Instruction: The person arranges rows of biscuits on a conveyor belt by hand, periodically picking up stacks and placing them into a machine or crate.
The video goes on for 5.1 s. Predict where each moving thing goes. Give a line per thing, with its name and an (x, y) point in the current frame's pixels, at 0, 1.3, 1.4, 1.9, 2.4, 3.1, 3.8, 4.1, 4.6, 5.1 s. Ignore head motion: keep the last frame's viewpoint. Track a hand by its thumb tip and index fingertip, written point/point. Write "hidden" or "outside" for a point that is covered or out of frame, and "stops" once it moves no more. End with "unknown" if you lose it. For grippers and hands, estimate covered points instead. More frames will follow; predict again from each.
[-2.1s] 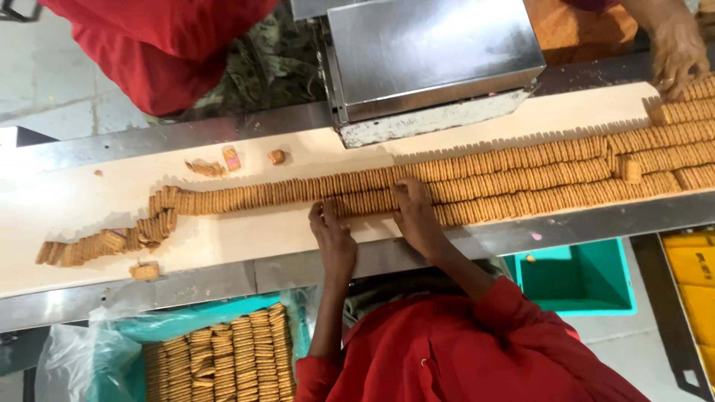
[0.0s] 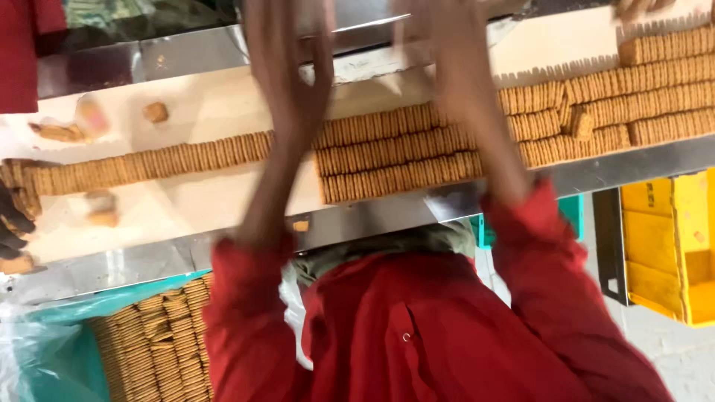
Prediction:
stack of biscuits: (364, 184) (346, 236) (357, 134) hidden hidden hidden hidden hidden hidden hidden
stack of biscuits: (362, 157) (362, 157) (362, 157) (362, 157) (362, 157) (311, 189) (294, 191) outside outside hidden
left hand: (319, 43)/(307, 15) (322, 246)/(312, 219) (307, 160)/(306, 121) unknown
right hand: (419, 56)/(407, 24) (363, 233)/(357, 204) (418, 148)/(381, 107) unknown

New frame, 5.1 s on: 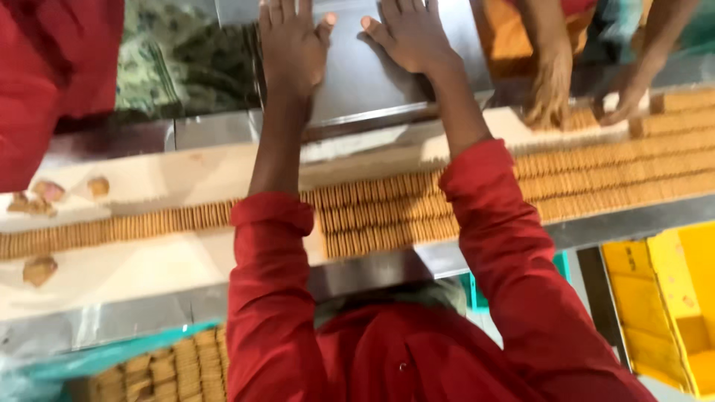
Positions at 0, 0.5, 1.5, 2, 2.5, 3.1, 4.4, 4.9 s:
stack of biscuits: (373, 239) (362, 267) (354, 199) (345, 2) hidden hidden hidden hidden
stack of biscuits: (370, 216) (370, 216) (370, 216) (370, 216) (370, 216) (322, 274) (365, 42) hidden
left hand: (329, 17)/outside (319, 286)/(294, 271) (315, 221)/(318, 189) (324, 0)/outside (323, 25)/outside (288, 300)/(267, 275) (353, 67)/(343, 17) unknown
right hand: (367, 23)/outside (400, 276)/(399, 248) (401, 199)/(369, 172) unknown

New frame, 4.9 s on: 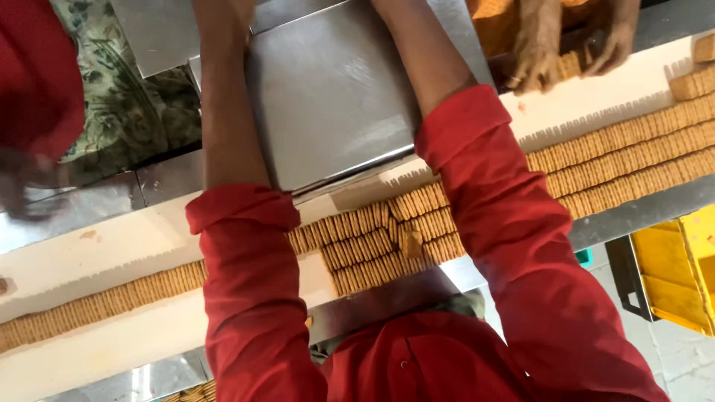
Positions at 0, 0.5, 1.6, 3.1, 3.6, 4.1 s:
stack of biscuits: (375, 271) (375, 271) (345, 332) (327, 119) hidden hidden

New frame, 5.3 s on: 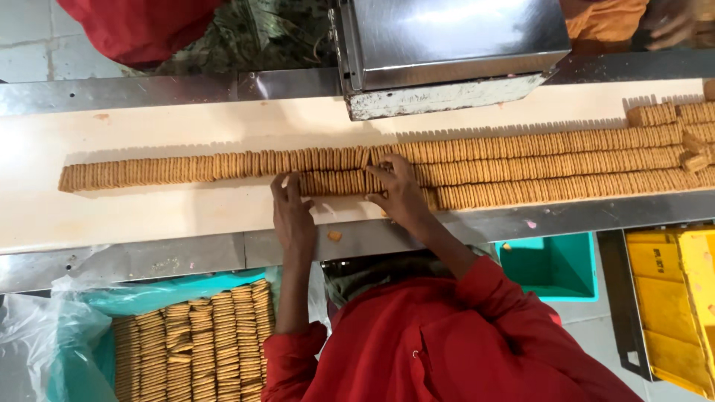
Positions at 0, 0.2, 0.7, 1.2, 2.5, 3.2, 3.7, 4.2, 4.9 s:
stack of biscuits: (334, 183) (334, 183) (321, 190) (312, 191) outside outside hidden hidden hidden
stack of biscuits: (445, 199) (445, 199) (445, 199) (445, 199) (445, 199) (445, 199) (445, 199) (356, 214) (354, 215)
left hand: (297, 204)/(301, 175) (306, 203)/(305, 173) (305, 213)/(292, 182) (295, 215)/(286, 186) outside (420, 97)/(429, 80) (306, 237)/(301, 223) (376, 230)/(365, 212) (368, 240)/(349, 206)
right hand: (368, 200)/(371, 168) (364, 202)/(372, 168) (350, 203)/(344, 170) (309, 209)/(298, 179) outside (423, 132)/(436, 103) (402, 227)/(407, 204) (389, 230)/(389, 201) (387, 229)/(390, 201)

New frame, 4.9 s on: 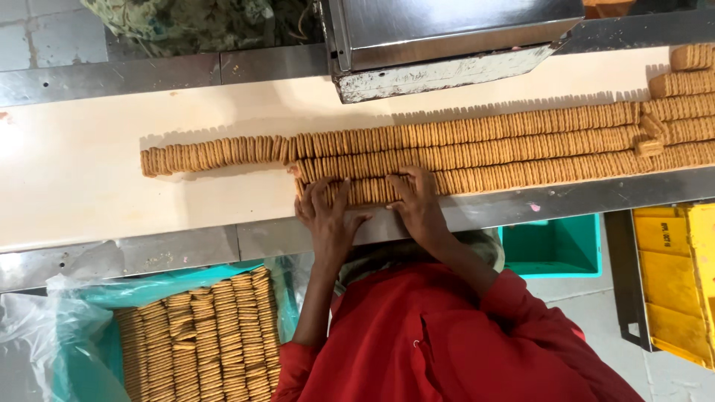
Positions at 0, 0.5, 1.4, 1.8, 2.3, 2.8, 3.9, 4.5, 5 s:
stack of biscuits: (353, 192) (322, 201) outside outside outside outside outside outside outside
left hand: (368, 217)/(347, 183) (298, 222)/(291, 191) outside outside outside outside outside outside outside
right hand: (386, 206)/(389, 177) (321, 222)/(322, 185) outside outside outside outside outside outside outside

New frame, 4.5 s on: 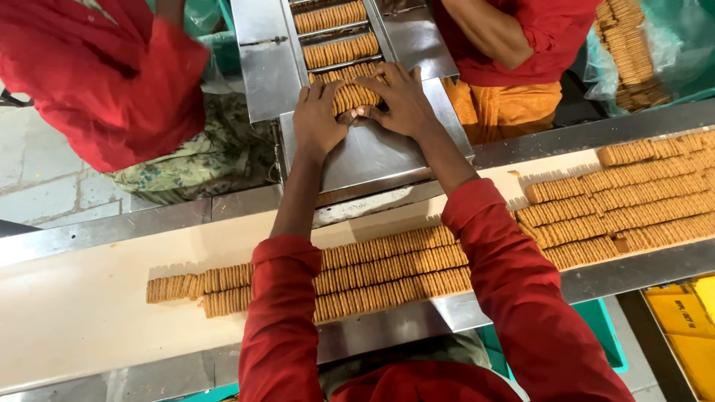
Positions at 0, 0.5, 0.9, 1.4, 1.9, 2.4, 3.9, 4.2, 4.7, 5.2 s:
stack of biscuits: (355, 96) (354, 97) (354, 96) (353, 95) (352, 98) (352, 98) outside outside outside outside
left hand: (355, 115)/(342, 83) (354, 115)/(339, 84) (352, 115)/(340, 83) (350, 115)/(339, 82) (350, 116)/(337, 84) (351, 116)/(337, 84) outside outside outside outside
right hand: (360, 115)/(358, 81) (358, 115)/(356, 81) (358, 114)/(357, 82) (357, 114)/(354, 80) (355, 116)/(352, 82) (354, 116)/(353, 81) outside outside outside outside

